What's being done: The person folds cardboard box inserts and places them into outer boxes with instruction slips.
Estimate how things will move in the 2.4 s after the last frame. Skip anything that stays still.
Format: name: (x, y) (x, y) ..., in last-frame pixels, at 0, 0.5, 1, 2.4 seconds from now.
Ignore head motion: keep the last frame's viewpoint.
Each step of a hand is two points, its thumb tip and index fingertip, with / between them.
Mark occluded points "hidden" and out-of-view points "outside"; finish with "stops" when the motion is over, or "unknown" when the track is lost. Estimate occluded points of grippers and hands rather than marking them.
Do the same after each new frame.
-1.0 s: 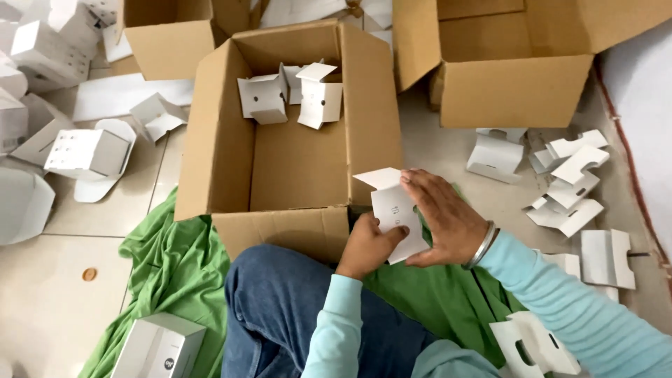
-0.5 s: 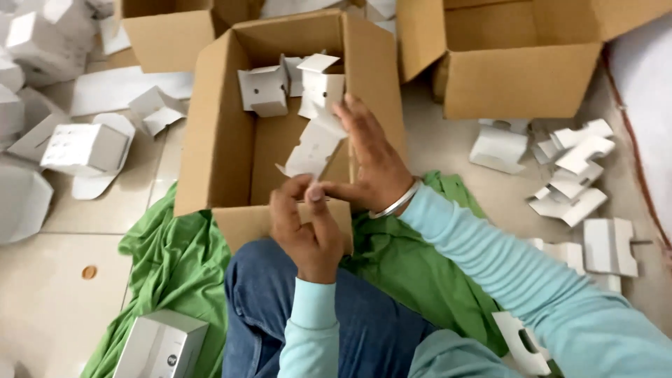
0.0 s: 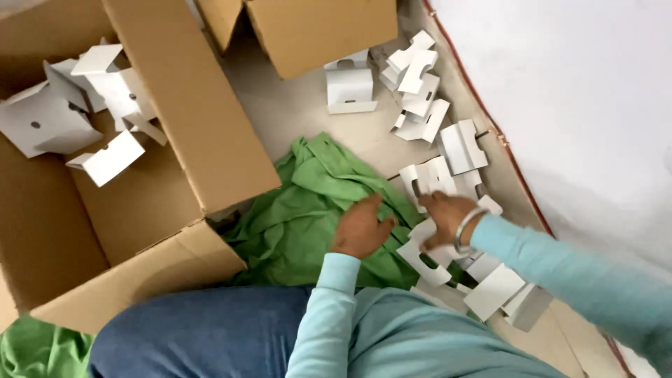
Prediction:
white cardboard insert with cutouts: (428, 253) (388, 195) outside outside
left hand: (393, 218)/(381, 197) (360, 209)/(345, 197) outside/(102, 349) outside
right hand: (425, 249)/(425, 206) (383, 202)/(391, 142) outside outside

